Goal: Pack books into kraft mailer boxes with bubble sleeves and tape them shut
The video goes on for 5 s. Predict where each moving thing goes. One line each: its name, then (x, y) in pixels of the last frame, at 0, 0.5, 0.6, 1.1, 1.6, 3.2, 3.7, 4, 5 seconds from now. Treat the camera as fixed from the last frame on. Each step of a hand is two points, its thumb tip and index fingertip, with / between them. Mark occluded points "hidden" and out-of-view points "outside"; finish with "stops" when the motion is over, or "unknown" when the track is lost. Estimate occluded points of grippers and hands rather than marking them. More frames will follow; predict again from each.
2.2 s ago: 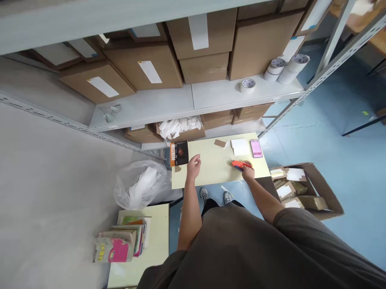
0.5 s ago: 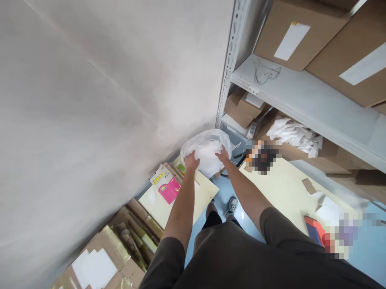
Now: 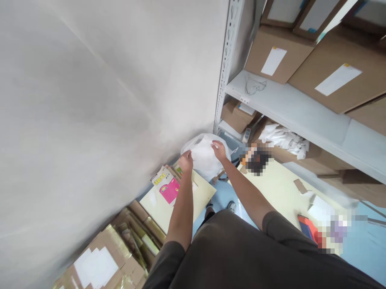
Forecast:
orange and blue tape dispenser: (309, 229) (309, 229) (309, 229) (309, 229) (309, 229) (309, 229) (309, 229) (309, 229) (318, 233)
translucent white padded sleeve: (203, 155) (208, 154) (208, 153) (213, 152) (224, 141) (277, 189) (259, 187) (259, 191) (266, 194)
left hand: (190, 153)/(191, 151) (195, 147)/(197, 148) (194, 147)/(196, 147) (200, 141)/(201, 141) (207, 152)/(204, 144) (267, 182)/(260, 177) (254, 170)/(254, 166) (249, 193)/(252, 186) (259, 201)/(261, 190)
right hand: (211, 144)/(210, 145) (220, 142)/(226, 144) (221, 142)/(226, 144) (226, 137)/(228, 139) (237, 136)/(240, 138) unknown

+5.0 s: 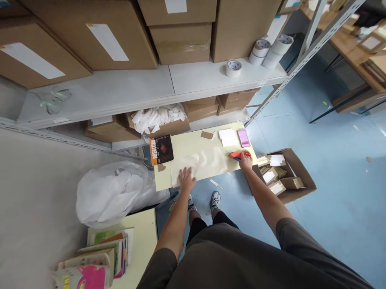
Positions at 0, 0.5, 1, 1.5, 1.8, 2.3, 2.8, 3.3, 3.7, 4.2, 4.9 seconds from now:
black and orange book: (161, 150) (161, 150) (161, 151) (153, 152) (163, 156) (184, 170) (184, 169) (179, 169) (180, 163) (199, 163) (201, 164)
left hand: (195, 178)/(191, 167) (185, 178)/(179, 170) (161, 165)/(155, 160) (149, 162)/(146, 160) (158, 171)/(157, 167) (176, 182)/(170, 176) (178, 178)/(177, 178) (172, 178)/(172, 177) (188, 175)/(188, 173) (197, 168)/(192, 164) (195, 171)/(193, 169)
right hand: (239, 161)/(242, 152) (208, 172)/(209, 161) (175, 159)/(177, 152) (164, 159)/(166, 150) (173, 161)/(176, 157) (191, 173)/(195, 169) (193, 180)/(190, 170) (183, 177)/(182, 169) (180, 170)/(184, 170) (206, 164)/(210, 166) (210, 172)/(210, 165)

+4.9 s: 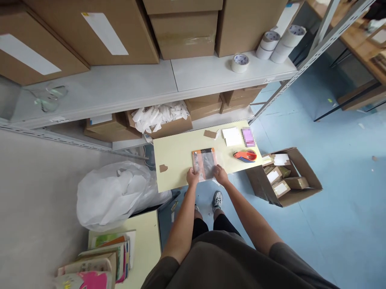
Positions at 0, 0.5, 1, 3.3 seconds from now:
black and orange book: (205, 164) (200, 165) (205, 155) (157, 149)
translucent white padded sleeve: (206, 165) (201, 165) (205, 156) (159, 151)
left hand: (199, 172)/(196, 169) (196, 173)/(192, 169) (208, 166)/(205, 159) (159, 158)/(151, 151)
right hand: (214, 172)/(214, 165) (209, 167)/(209, 164) (210, 168)/(208, 164) (174, 153)/(176, 147)

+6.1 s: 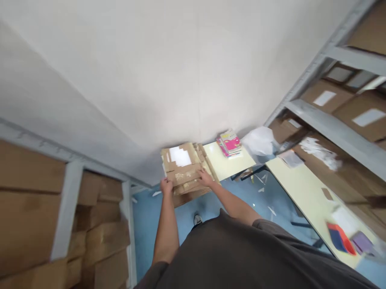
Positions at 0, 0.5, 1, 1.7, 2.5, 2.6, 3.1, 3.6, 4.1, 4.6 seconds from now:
kraft mailer box with white labels: (182, 163) (180, 165) (179, 167) (177, 166) (176, 158) (180, 155) (218, 144) (292, 151) (320, 163) (316, 168)
left hand: (172, 181)/(169, 178) (173, 183)/(169, 178) (170, 185)/(168, 181) (168, 183)/(163, 183) (165, 179)/(160, 175) (168, 178)/(163, 173) (200, 166)/(197, 154) (267, 160)/(264, 150) (294, 160)/(293, 155) (296, 159)/(298, 157)
right hand: (199, 180)/(196, 171) (200, 178)/(196, 169) (198, 176)/(195, 168) (198, 181)/(196, 170) (198, 170)/(199, 164) (198, 169)/(198, 163) (236, 162)/(235, 154) (306, 174)/(304, 166) (332, 186)/(332, 181) (317, 187)/(321, 186)

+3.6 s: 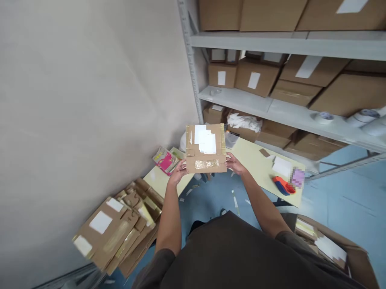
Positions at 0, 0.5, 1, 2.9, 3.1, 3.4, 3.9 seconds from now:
kraft mailer box with white labels: (206, 149) (238, 141) (243, 143) (249, 153) (249, 154) (247, 157) (246, 158)
left hand: (189, 171)/(187, 160) (218, 151)/(219, 145) (225, 145)/(228, 141) (240, 146)/(243, 145) (242, 147)/(243, 147) (240, 151)/(242, 148) (243, 151)/(241, 147)
right hand: (224, 164)/(224, 154) (251, 158)/(252, 152) (250, 160)/(254, 156) (260, 159)/(259, 160) (259, 159)/(261, 161) (256, 162)/(261, 162) unknown

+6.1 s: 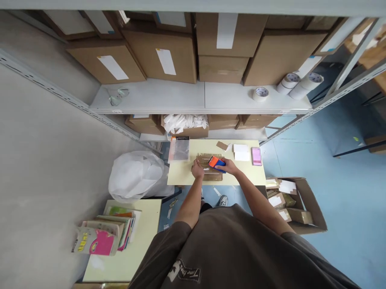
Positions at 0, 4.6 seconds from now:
orange and blue tape dispenser: (217, 164) (249, 173)
kraft mailer box with white labels: (209, 167) (216, 155)

